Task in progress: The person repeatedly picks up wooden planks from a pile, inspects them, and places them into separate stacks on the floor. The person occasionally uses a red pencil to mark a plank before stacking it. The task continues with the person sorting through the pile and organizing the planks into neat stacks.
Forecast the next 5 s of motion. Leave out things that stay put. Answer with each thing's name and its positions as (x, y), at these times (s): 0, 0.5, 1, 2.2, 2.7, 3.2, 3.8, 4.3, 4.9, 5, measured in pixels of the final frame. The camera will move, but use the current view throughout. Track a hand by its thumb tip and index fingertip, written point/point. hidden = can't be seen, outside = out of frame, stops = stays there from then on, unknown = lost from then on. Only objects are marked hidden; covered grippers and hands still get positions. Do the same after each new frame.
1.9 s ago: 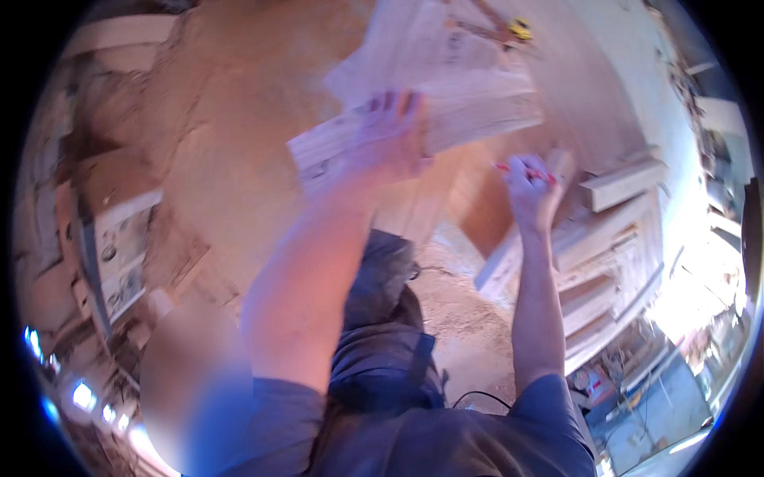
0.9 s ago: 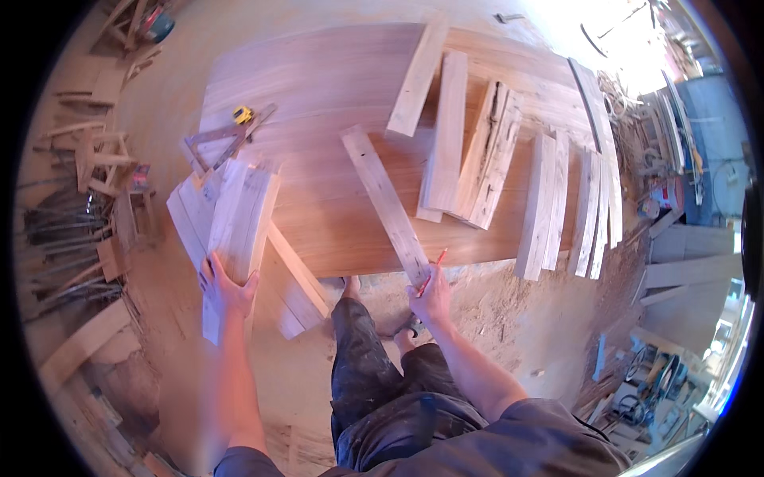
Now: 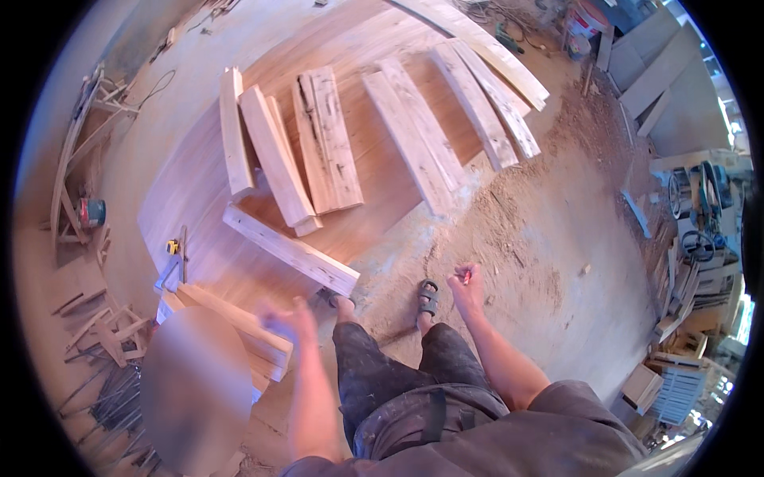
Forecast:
bundle of pale wooden planks: (218, 327) (229, 310) stops
wooden plank with a large end knot: (476, 105) (476, 105) (476, 105) (456, 113) (456, 113) (454, 123) (464, 118) (473, 116) (483, 113) (481, 116)
wooden plank speckled with knots: (500, 98) (500, 98) (500, 98) (509, 83) (498, 83) (504, 84) (518, 61) stops
left hand: (297, 302)/(264, 300) (435, 270)/(416, 251) (479, 182)/(462, 167) (482, 158)/(468, 151) (472, 150)/(470, 151) (450, 146)/(465, 147) (465, 138)/(470, 146) (477, 141)/(482, 143) (476, 110)/(484, 119) (480, 118)/(477, 120)
right hand: (449, 279)/(461, 271) (524, 211)/(526, 215) (537, 171)/(534, 175) (541, 151)/(529, 155) (527, 149)/(524, 151) (529, 153)/(528, 154) (513, 177)/(510, 174) (515, 171)/(511, 170) (523, 159)/(505, 163) (523, 160)/(504, 166)

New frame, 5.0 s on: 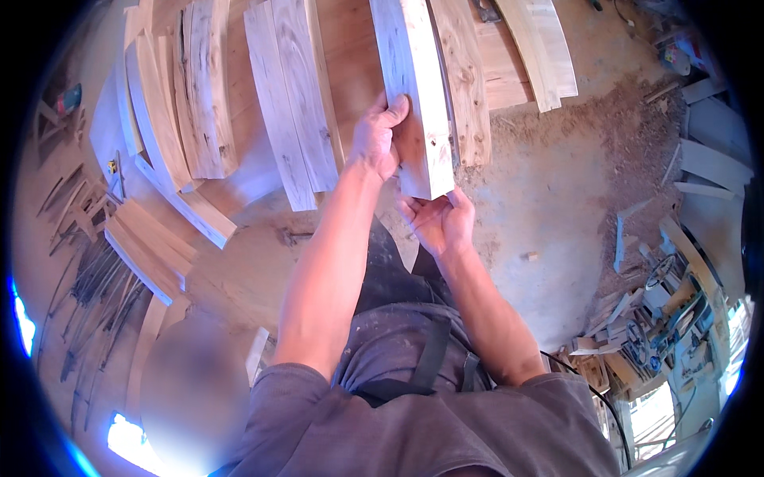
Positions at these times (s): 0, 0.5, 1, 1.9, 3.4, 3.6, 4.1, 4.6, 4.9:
red pencil: hidden hidden hidden hidden (521, 158) (513, 167) (515, 165) (500, 169) (501, 169)
wooden plank with a large end knot: (414, 86) (413, 69) (418, 66) (384, 45) stops
wooden plank speckled with knots: (466, 74) (466, 74) (466, 74) (466, 74) (452, 14) (465, 22) (507, 50) (507, 60) (513, 70)
left hand: (400, 95)/(411, 85) (394, 134)/(381, 110) (302, 102)/(271, 91) (315, 108)/(292, 91) (310, 110)/(289, 92) stops
right hand: (450, 175)/(418, 169) (444, 177)/(420, 165) (450, 175)/(426, 162) (412, 163)/(419, 149) (486, 164)/(521, 145) (481, 178)/(516, 154) (466, 172)/(500, 161) (457, 178)/(497, 159) (459, 181)/(499, 159)

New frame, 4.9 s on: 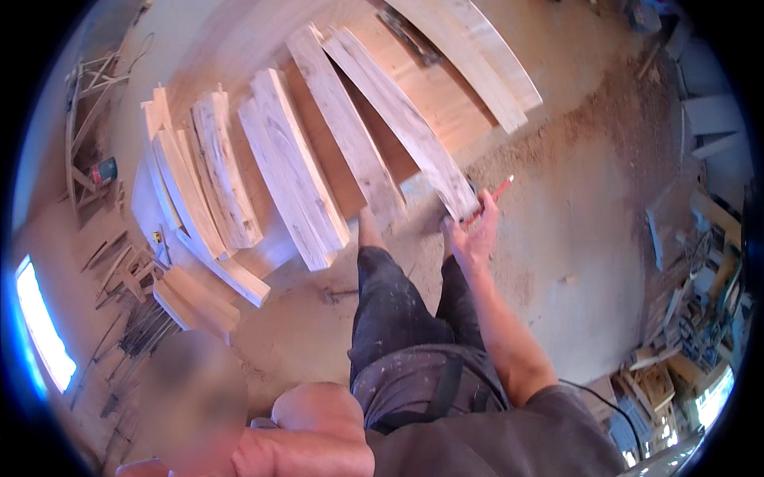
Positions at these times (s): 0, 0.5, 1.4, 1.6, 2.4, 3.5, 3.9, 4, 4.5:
red pencil: (488, 200) (483, 200) (497, 201) (493, 204) hidden hidden hidden hidden (368, 126)
wooden plank speckled with knots: (405, 119) (401, 122) (408, 121) (401, 121) (411, 136) (399, 111) (381, 109) (372, 110) (370, 102)
right hand: (451, 222)/(484, 191) (447, 219)/(480, 192) (446, 219)/(485, 196) (444, 225)/(483, 199) (487, 236)/(471, 227) (447, 202)/(432, 206) (441, 206)/(437, 206) (452, 204)/(453, 198) (378, 129)/(378, 131)

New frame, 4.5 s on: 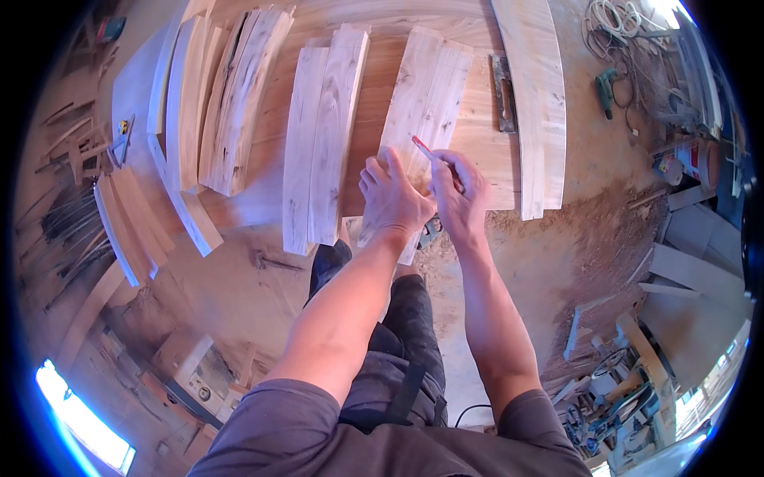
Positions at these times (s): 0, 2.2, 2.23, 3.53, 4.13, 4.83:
red pencil: (432, 156) (451, 241) (440, 246) hidden hidden (358, 277)
wooden plank with a large end knot: (406, 125) (432, 125) stops
wooden plank speckled with knots: (439, 131) (465, 134) stops
smooth pale wooden plank: (302, 149) (302, 149) (302, 149) (284, 150) (290, 159) (298, 160)
wooden plank with dark wavy grain: (335, 134) (335, 134) (335, 134) (347, 141) (348, 149) (386, 169)
left hand: (431, 186)/(386, 149) (332, 172)/(280, 155) (328, 175)/(277, 160) (306, 248)/(299, 223) (309, 245)/(297, 230) (321, 244)/(302, 217)
right hand: (441, 167)/(437, 166) (437, 250)/(437, 240) (428, 253)/(428, 244) (354, 243)/(384, 235) (352, 246)/(372, 231) (406, 247)/(379, 233)

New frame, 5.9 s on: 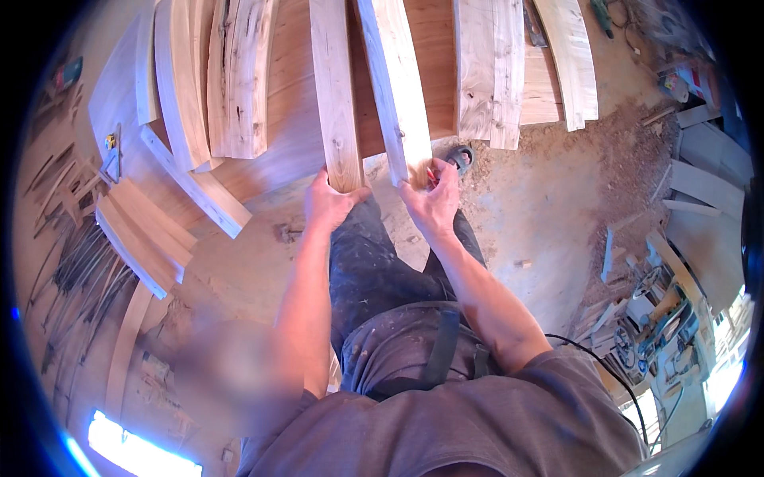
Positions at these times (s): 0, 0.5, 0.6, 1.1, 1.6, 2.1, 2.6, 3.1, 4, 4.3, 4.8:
red pencil: (431, 178) (425, 175) (425, 175) (426, 178) (444, 179) (441, 177) (445, 180) (475, 152) (531, 98) stops
smooth pale wooden plank: (335, 89) (337, 88) (337, 88) (338, 84) (339, 80) (333, 83) (320, 91) (309, 98) (298, 96) stops
wooden plank with dark wavy grain: (398, 83) (397, 81) (397, 81) (394, 74) (411, 68) stops
left hand: (370, 192)/(338, 166) (370, 193)/(341, 167) (370, 194)/(341, 168) (369, 197)/(343, 172) (372, 196)/(346, 169) (361, 197)/(344, 174) (328, 193)/(336, 169) (308, 185)/(332, 174) (319, 142)/(274, 124) (312, 154)/(287, 128) (307, 153)/(290, 126)
right hand: (404, 183)/(434, 163) (402, 184)/(432, 163) (402, 183)/(432, 163) (403, 187)/(431, 166) (425, 172)/(435, 161) (419, 184)/(430, 171) (426, 186)/(437, 170) (486, 112)/(489, 95) (491, 75)/(493, 58) (489, 78)/(491, 59) (489, 81)/(492, 60)

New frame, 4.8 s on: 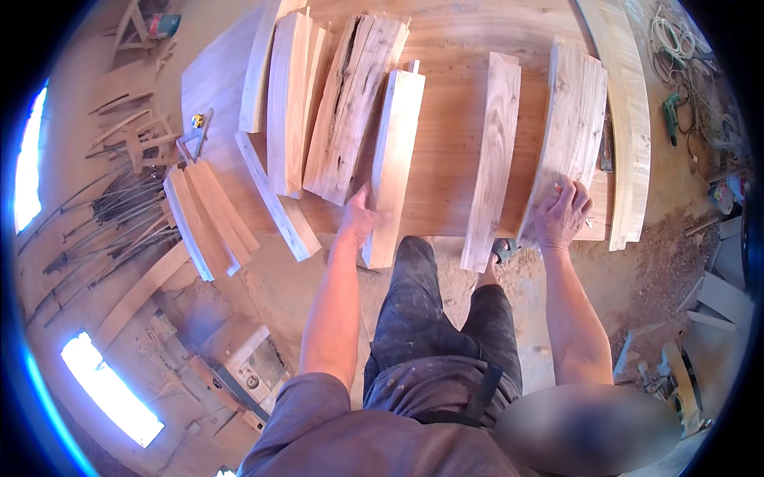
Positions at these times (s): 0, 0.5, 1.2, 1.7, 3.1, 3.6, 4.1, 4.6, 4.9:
smooth pale wooden plank: (394, 165) (402, 165) (518, 103) (573, 110) (585, 107) (582, 106) (579, 107) (580, 107) (584, 112)
wooden plank with dark cracks: (358, 110) (358, 110) (358, 110) (358, 110) (397, 114) (395, 110) (402, 136) (415, 159) (423, 171)
left hand: (389, 214)/(379, 182) (406, 210)/(385, 182) (534, 136)/(495, 102) (585, 181)/(560, 148) (384, 201)/(352, 183) (396, 162)/(368, 138) (398, 165)/(401, 153) (396, 172)/(439, 167) (401, 167)/(440, 166)
right hand: (556, 194)/(564, 177) (553, 197)/(561, 181) (551, 195)/(557, 181) (596, 165)/(606, 158) (588, 170)/(613, 152) (587, 172)/(611, 151) (585, 172)/(608, 152) (584, 172)/(609, 152) (584, 167)/(613, 149)

